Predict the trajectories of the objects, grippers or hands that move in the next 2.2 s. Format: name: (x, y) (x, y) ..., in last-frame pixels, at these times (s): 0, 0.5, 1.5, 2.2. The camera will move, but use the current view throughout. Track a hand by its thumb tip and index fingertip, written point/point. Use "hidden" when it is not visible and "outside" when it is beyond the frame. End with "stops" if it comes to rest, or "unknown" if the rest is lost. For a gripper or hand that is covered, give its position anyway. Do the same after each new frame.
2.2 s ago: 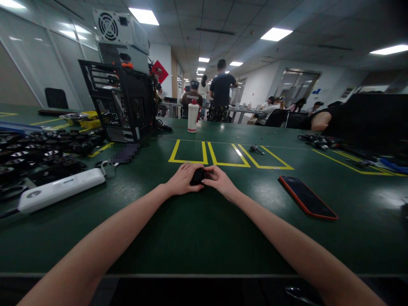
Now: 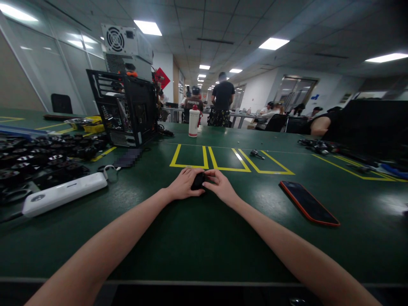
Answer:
left hand: (203, 192)/(206, 172) (203, 192)/(206, 172) (205, 185)/(204, 170) (205, 175)/(200, 163)

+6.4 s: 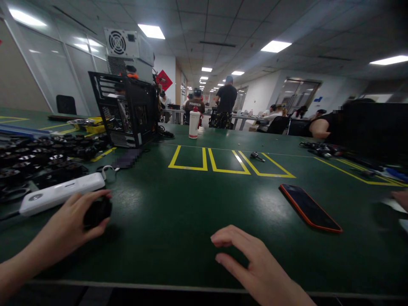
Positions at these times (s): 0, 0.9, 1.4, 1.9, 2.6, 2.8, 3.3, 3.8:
small black plastic device: (97, 212) (204, 180) (200, 180) (203, 182) stops
left hand: (120, 212)/(124, 190) (209, 191)/(212, 169) (200, 189)/(206, 167) (205, 192)/(208, 169) (205, 195)/(208, 175) stops
right hand: (221, 253)/(213, 245) (206, 181)/(207, 174) (204, 185)/(206, 174) (204, 187)/(205, 176) (205, 183)/(205, 177) (204, 187)/(205, 178) (205, 186)/(206, 178) (206, 184)/(205, 177)

